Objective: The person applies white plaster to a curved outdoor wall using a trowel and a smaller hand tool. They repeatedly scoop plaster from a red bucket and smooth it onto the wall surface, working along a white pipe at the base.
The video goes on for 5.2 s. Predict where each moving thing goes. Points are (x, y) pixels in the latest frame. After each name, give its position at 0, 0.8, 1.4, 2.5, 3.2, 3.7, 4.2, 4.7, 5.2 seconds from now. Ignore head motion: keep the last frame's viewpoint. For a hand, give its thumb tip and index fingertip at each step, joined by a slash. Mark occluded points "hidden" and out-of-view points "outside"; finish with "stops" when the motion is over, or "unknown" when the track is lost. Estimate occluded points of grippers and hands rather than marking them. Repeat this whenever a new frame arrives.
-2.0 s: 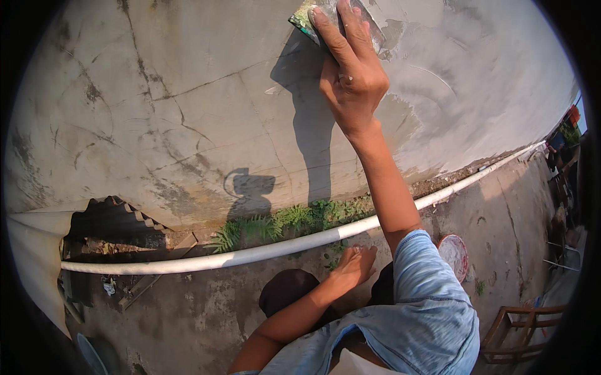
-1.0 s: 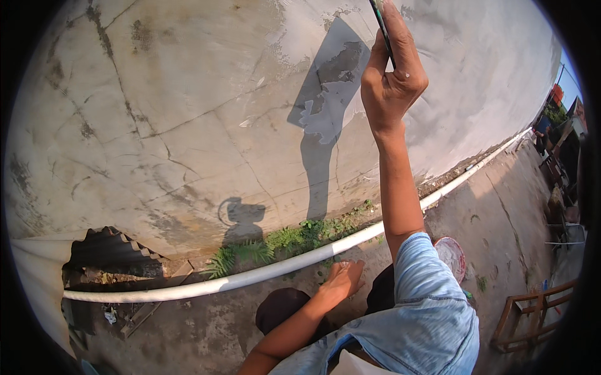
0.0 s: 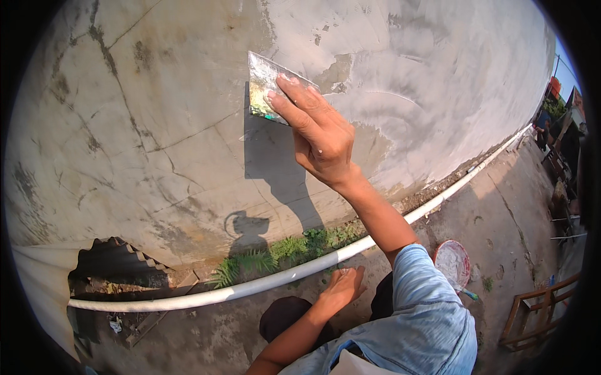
flat rectangular metal plaster scraper: (278, 89) (255, 138) (254, 84) (336, 34) (380, 29) (241, 155) (267, 126) (303, 191) (398, 236)
left hand: (363, 289)/(359, 271) (362, 287)/(359, 272) (363, 286)/(359, 274) (366, 286)/(362, 273) (363, 287)/(358, 275) (365, 287)/(361, 269) (364, 287)/(364, 279) (378, 297)/(373, 280) (383, 281)/(374, 281)
right hand: (306, 111)/(278, 89) (282, 129)/(252, 128) (260, 109)/(230, 89) (350, 82)/(336, 44) (372, 71)/(374, 29) (262, 163)/(230, 157) (275, 154)/(249, 139) (320, 193)/(313, 182) (405, 236)/(397, 234)

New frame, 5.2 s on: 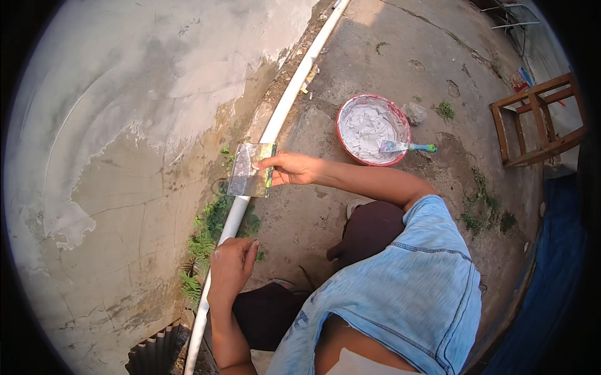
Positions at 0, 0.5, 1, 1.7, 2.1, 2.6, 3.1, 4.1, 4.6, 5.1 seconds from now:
flat rectangular metal plaster scraper: (253, 170) (318, 144) (308, 155) (312, 156) (330, 155) (330, 153) (341, 146) (343, 145) (348, 142) (341, 143)
putty knife with blue-green handle: (407, 146) (407, 146) (407, 146) (403, 154) (408, 141) (393, 142) (382, 146) (381, 129) (376, 131) (371, 133)
left hand: (257, 246)/(249, 253) (339, 172)/(321, 158) (306, 166)/(310, 169) (306, 157)/(311, 152) (323, 156)/(330, 150) (324, 152)/(331, 147) (336, 144)/(343, 138) (339, 138)/(345, 131) (343, 137)/(348, 130) (335, 145)/(343, 139)
right hand: (257, 165)/(253, 165) (327, 146)/(317, 150) (346, 164)/(347, 170) (407, 160)/(413, 149) (413, 149)/(416, 140) (399, 151)/(399, 144) (389, 155)/(390, 148) (384, 139)/(389, 135) (378, 137)/(381, 133) (373, 139)/(375, 135)

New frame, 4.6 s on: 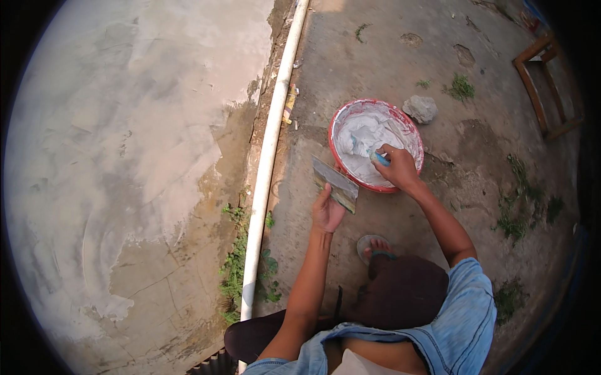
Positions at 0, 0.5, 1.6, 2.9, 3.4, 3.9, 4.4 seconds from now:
flat rectangular metal plaster scraper: (335, 184) (334, 180) (323, 176) (326, 183) (316, 172) (289, 181) (223, 166)
putty knife with blue-green handle: (372, 155) (374, 151) (359, 162) (385, 185) (395, 163) (386, 177) hidden
left hand: (325, 184)/(335, 166) (326, 186)/(337, 174) (304, 172)/(309, 156) (310, 171)/(319, 151) (293, 167)/(291, 146) (278, 193)/(276, 176) (224, 186)/(221, 172)
right hand: (374, 162)/(379, 154) (378, 157)/(380, 150) (372, 172)/(368, 154) (407, 193)/(403, 180) (411, 172)/(409, 163) (401, 168)/(408, 178) (236, 194)/(233, 189)

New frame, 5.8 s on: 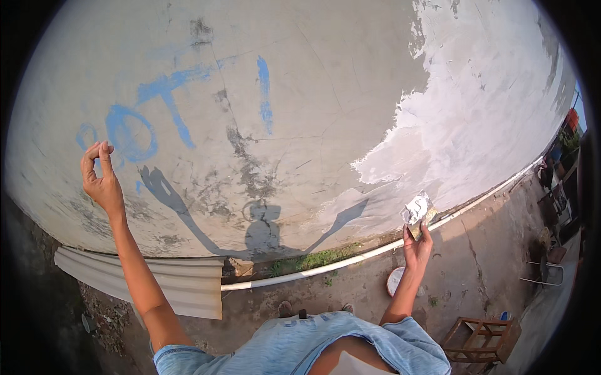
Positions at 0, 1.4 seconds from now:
flat rectangular metal plaster scraper: (419, 215) outside
left hand: (106, 145)/(110, 143) (125, 87)/(116, 78)
right hand: (425, 225)/(424, 215) outside

